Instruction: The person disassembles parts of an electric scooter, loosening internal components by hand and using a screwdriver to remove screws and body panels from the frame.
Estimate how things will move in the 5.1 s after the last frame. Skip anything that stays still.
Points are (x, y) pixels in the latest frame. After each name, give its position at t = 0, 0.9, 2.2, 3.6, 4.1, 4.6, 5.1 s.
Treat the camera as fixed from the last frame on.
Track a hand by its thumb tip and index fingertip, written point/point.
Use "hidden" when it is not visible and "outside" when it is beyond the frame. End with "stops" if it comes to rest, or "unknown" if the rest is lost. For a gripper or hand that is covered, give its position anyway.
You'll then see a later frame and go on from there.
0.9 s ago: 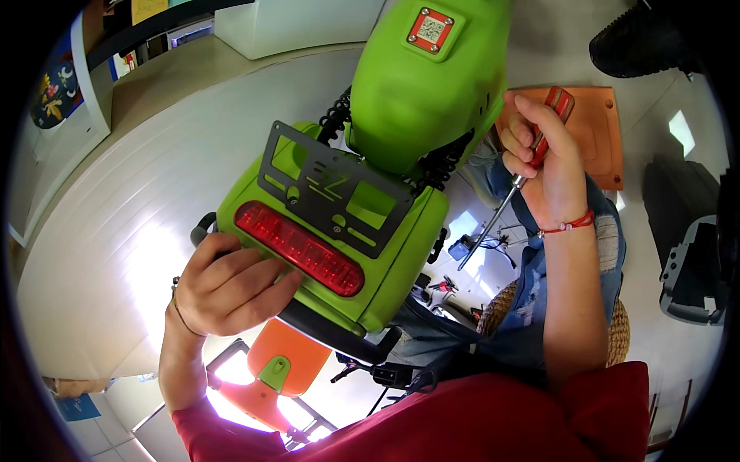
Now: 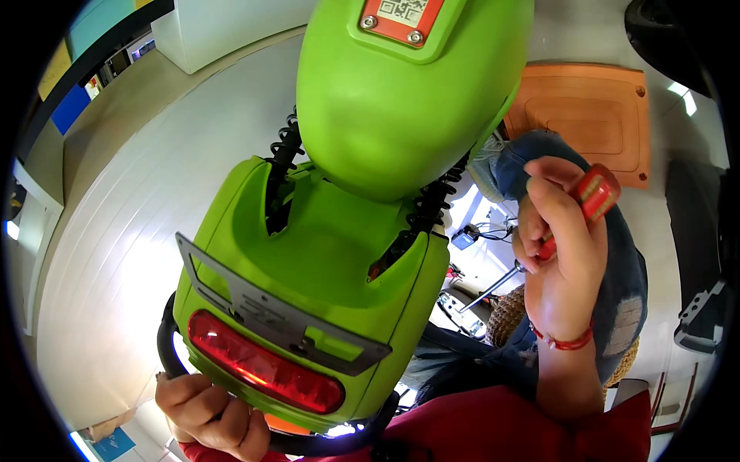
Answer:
red-handled screwdriver: (545, 249) (522, 237) (526, 260) (228, 384) (223, 390) (253, 376) (274, 382)
left hand: (265, 395)/(263, 416) (265, 427)/(259, 426) (268, 387)/(276, 411) (330, 360)/(314, 358) (337, 345)/(318, 347) (334, 342)/(324, 338) (336, 347)/(327, 339)
right hand: (539, 182)/(532, 169) (518, 192)/(519, 171) (522, 195)/(517, 182) (302, 367)/(139, 368) (292, 381)/(133, 353) (293, 375)/(144, 353) (301, 381)/(151, 364)

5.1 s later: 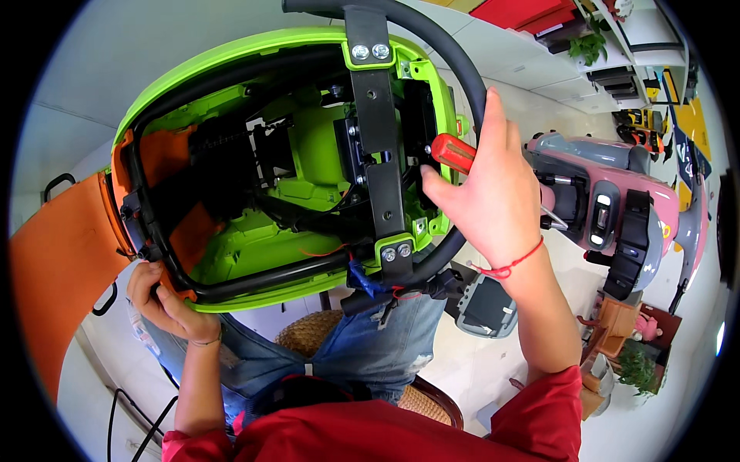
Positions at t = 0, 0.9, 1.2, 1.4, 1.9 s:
red-handled screwdriver: (458, 155) (488, 191) (499, 197) (498, 196) (491, 193)
left hand: (161, 290)/(153, 269) (155, 335)/(144, 317) stops
right hand: (449, 169)/(497, 95) (471, 186)/(507, 98) (472, 190)/(514, 104) (469, 191)/(513, 103) (473, 189)/(509, 98)

